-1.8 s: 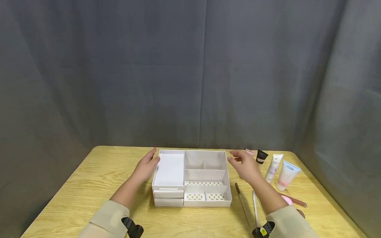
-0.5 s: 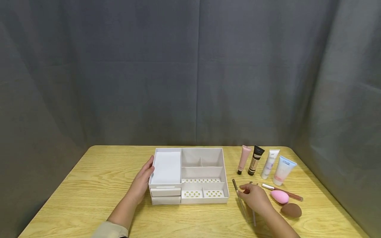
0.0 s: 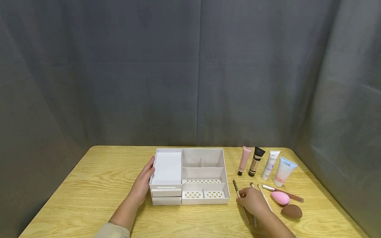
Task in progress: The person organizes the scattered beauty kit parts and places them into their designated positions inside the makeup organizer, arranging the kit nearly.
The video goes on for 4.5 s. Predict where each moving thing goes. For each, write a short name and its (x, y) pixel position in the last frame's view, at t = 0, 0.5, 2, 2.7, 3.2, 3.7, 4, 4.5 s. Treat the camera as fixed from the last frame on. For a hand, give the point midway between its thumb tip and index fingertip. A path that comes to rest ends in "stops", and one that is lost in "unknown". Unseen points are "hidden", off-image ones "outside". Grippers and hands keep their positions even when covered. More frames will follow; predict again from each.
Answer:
beige makeup brush with dark metal ferrule: (241, 202) (241, 200) (223, 174) (199, 165) (183, 161) (171, 160) (163, 161) (158, 164)
right hand: (236, 192) (237, 190) (221, 167) (199, 157) (185, 153) (173, 152) (166, 155) (161, 159)

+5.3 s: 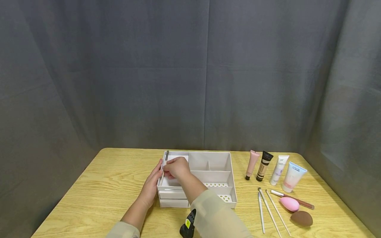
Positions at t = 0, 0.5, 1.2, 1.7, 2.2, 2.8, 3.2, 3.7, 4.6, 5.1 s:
right hand: (166, 164) (165, 165) (166, 165) (175, 158) (191, 156) (210, 156) (226, 159) (241, 169) (253, 189) (255, 195)

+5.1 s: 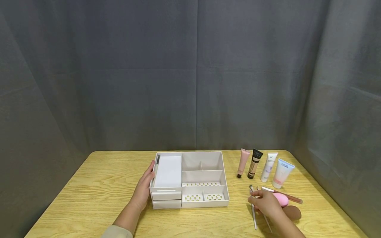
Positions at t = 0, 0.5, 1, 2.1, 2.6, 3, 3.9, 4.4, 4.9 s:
slim pale blue-white makeup brush: (253, 210) (253, 209) (252, 209) (250, 201) (244, 193) (237, 183) (219, 172) (209, 166) (200, 164)
right hand: (247, 193) (247, 195) (246, 196) (245, 187) (240, 180) (234, 173) (220, 163) (211, 159) (201, 157)

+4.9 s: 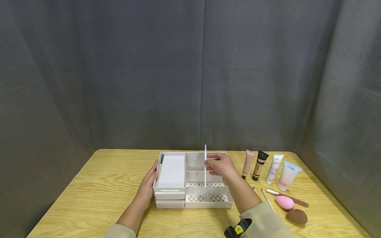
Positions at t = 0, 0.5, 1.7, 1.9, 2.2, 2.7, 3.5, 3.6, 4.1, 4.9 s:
slim pale blue-white makeup brush: (205, 166) (193, 164) (165, 166) (164, 167) (163, 169) stops
right hand: (205, 157) (194, 155) (169, 157) (167, 159) (166, 162) (165, 164) (166, 164) (166, 164) (172, 158) (188, 158)

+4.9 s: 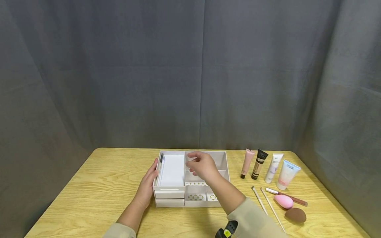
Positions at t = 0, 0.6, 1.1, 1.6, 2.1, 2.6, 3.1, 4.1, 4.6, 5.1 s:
long white makeup brush with gray-brown bristles: (264, 210) (264, 210) (264, 210) (264, 210) (264, 210) (264, 210) (265, 210) (261, 208) (255, 202) (245, 192)
right hand: (188, 157) (205, 159) (221, 162) (233, 166) (245, 174) (252, 185) (254, 192) (253, 191) (247, 184) (241, 175)

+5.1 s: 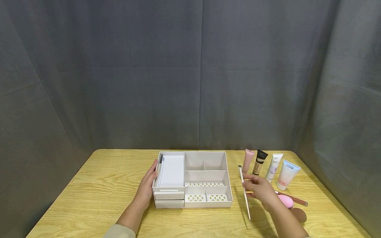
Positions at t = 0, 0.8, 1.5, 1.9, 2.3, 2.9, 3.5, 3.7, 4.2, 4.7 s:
long white makeup brush with gray-brown bristles: (245, 192) (228, 179) (208, 169) (193, 162) (177, 162) (167, 164) (164, 167) (164, 169) stops
right hand: (240, 176) (226, 164) (209, 154) (194, 149) (180, 148) (171, 152) (167, 157) (167, 159) stops

